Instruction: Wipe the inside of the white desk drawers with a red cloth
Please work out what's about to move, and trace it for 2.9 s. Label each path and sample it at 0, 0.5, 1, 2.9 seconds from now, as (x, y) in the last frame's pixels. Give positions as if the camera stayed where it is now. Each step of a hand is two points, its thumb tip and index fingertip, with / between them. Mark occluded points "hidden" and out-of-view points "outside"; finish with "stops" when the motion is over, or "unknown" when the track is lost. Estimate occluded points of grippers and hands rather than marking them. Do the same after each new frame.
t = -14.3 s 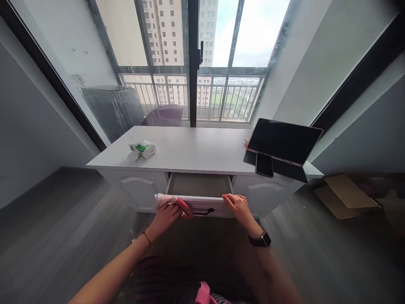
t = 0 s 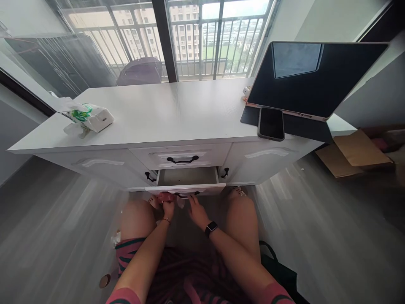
red and pink cloth: (162, 198) (179, 195) (199, 190) (147, 206)
white drawer with black handle: (187, 187) (187, 184) (187, 182) (182, 176)
right hand: (190, 210)/(187, 196) (191, 201)/(186, 196) (216, 180)/(212, 181) (179, 194)/(177, 192)

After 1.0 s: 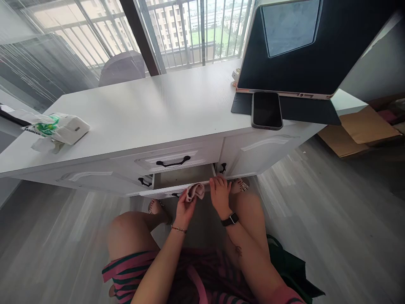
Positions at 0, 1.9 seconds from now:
red and pink cloth: (196, 192) (138, 219)
white drawer with black handle: (181, 186) (176, 179)
left hand: (187, 193)/(186, 190) (134, 225)/(132, 226)
right hand: (212, 180)/(209, 181) (174, 199)/(172, 197)

